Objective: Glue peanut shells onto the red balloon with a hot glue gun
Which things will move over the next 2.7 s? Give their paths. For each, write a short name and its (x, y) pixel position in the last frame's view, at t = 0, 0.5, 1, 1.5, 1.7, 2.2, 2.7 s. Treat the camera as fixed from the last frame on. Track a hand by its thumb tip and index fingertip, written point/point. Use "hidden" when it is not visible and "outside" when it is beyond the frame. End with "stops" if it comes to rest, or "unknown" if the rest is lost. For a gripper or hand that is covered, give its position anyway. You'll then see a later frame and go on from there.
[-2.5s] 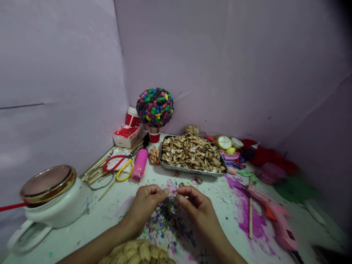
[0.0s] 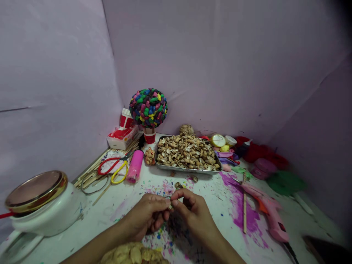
peanut shell piece: (171, 207) (169, 202) (171, 203) (172, 203) (168, 199) (172, 202) (172, 204)
left hand: (171, 201)/(168, 216) (171, 200)/(167, 215) (171, 200)/(166, 216) (171, 201)/(168, 214) (168, 196)/(169, 207) (173, 201)/(170, 217) (175, 204)/(168, 217)
right hand: (173, 200)/(172, 202) (175, 203)/(168, 203) (178, 206)/(172, 206) (183, 195)/(179, 199) (187, 187)/(185, 196) (176, 194)/(174, 203) (268, 216)/(279, 219)

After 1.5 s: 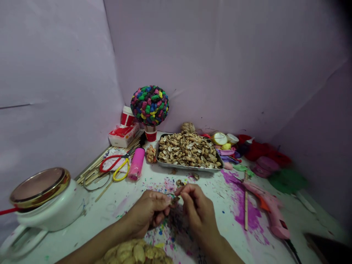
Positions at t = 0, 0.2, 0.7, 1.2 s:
left hand: (173, 198)/(170, 211) (170, 193)/(170, 204) (175, 198)/(172, 214) (177, 200)/(170, 213)
right hand: (184, 192)/(181, 196) (189, 184)/(187, 193) (178, 191)/(175, 200) (270, 213)/(281, 217)

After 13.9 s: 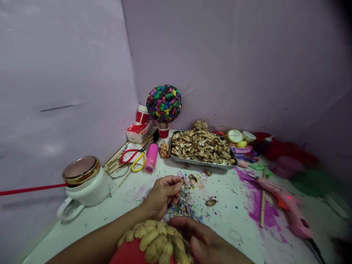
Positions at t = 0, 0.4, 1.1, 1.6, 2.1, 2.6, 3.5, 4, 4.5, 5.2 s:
red balloon partly covered with peanut shells: (151, 246) (149, 243) (198, 217) (199, 224) (203, 233) (206, 233) (205, 229) (205, 234) (182, 222) (185, 214)
peanut shell piece: (182, 183) (178, 180) (159, 159) (174, 185) (180, 199) (179, 208) (174, 193) (171, 186) (169, 183) (182, 210)
left hand: (185, 185)/(181, 184) (181, 181)/(178, 180) (160, 161)/(157, 160) (177, 188)/(174, 182) (184, 202)/(182, 197) (181, 211)/(182, 201) (173, 193)/(174, 190) (172, 187)/(170, 183) (169, 188)/(167, 181) (186, 214)/(184, 208)
right hand: (194, 250)/(169, 226) outside/(155, 227) outside/(213, 183) outside/(218, 187) outside/(213, 182) outside/(220, 182) outside/(227, 192) outside/(220, 193) (219, 244)/(212, 200) (193, 252)/(210, 186)

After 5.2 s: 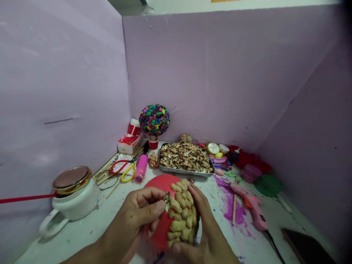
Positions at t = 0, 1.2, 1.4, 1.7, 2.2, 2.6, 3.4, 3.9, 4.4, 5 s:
red balloon partly covered with peanut shells: (171, 213) (167, 214) (167, 214) (168, 214) (168, 214) (167, 210) (162, 215) (161, 217) stops
peanut shell piece: (167, 202) (164, 198) (165, 202) (165, 199) (163, 195) (163, 193) (163, 194) (165, 204) stops
left hand: (169, 203)/(168, 202) (150, 208)/(166, 204) (148, 208)/(166, 204) (154, 202)/(166, 202) (156, 194)/(164, 196) (154, 192)/(163, 194) (155, 194)/(164, 197) (152, 205)/(167, 205) (150, 206)/(166, 204) (154, 206)/(167, 209)
right hand: (176, 243)/(190, 188) (175, 243)/(184, 195) (175, 241)/(185, 194) (176, 241)/(186, 192) (178, 240)/(187, 193) (181, 240)/(186, 197) (177, 256)/(180, 215) (172, 255)/(176, 222) (172, 257)/(176, 224) (170, 263)/(174, 225)

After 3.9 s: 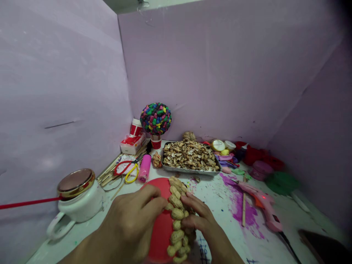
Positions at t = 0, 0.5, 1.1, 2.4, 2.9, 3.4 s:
red balloon partly covered with peanut shells: (165, 220) (165, 220) (165, 222) (164, 221) (161, 228) (168, 243)
left hand: (154, 209)/(170, 208) (153, 209)/(169, 207) (157, 210)/(171, 212) (166, 200)/(166, 182) (161, 184)/(165, 177) (166, 196)/(165, 182)
right hand: (179, 260)/(181, 225) (179, 263)/(181, 227) outside/(179, 228) (182, 252)/(181, 229) (193, 254)/(190, 201) (193, 212)/(184, 210)

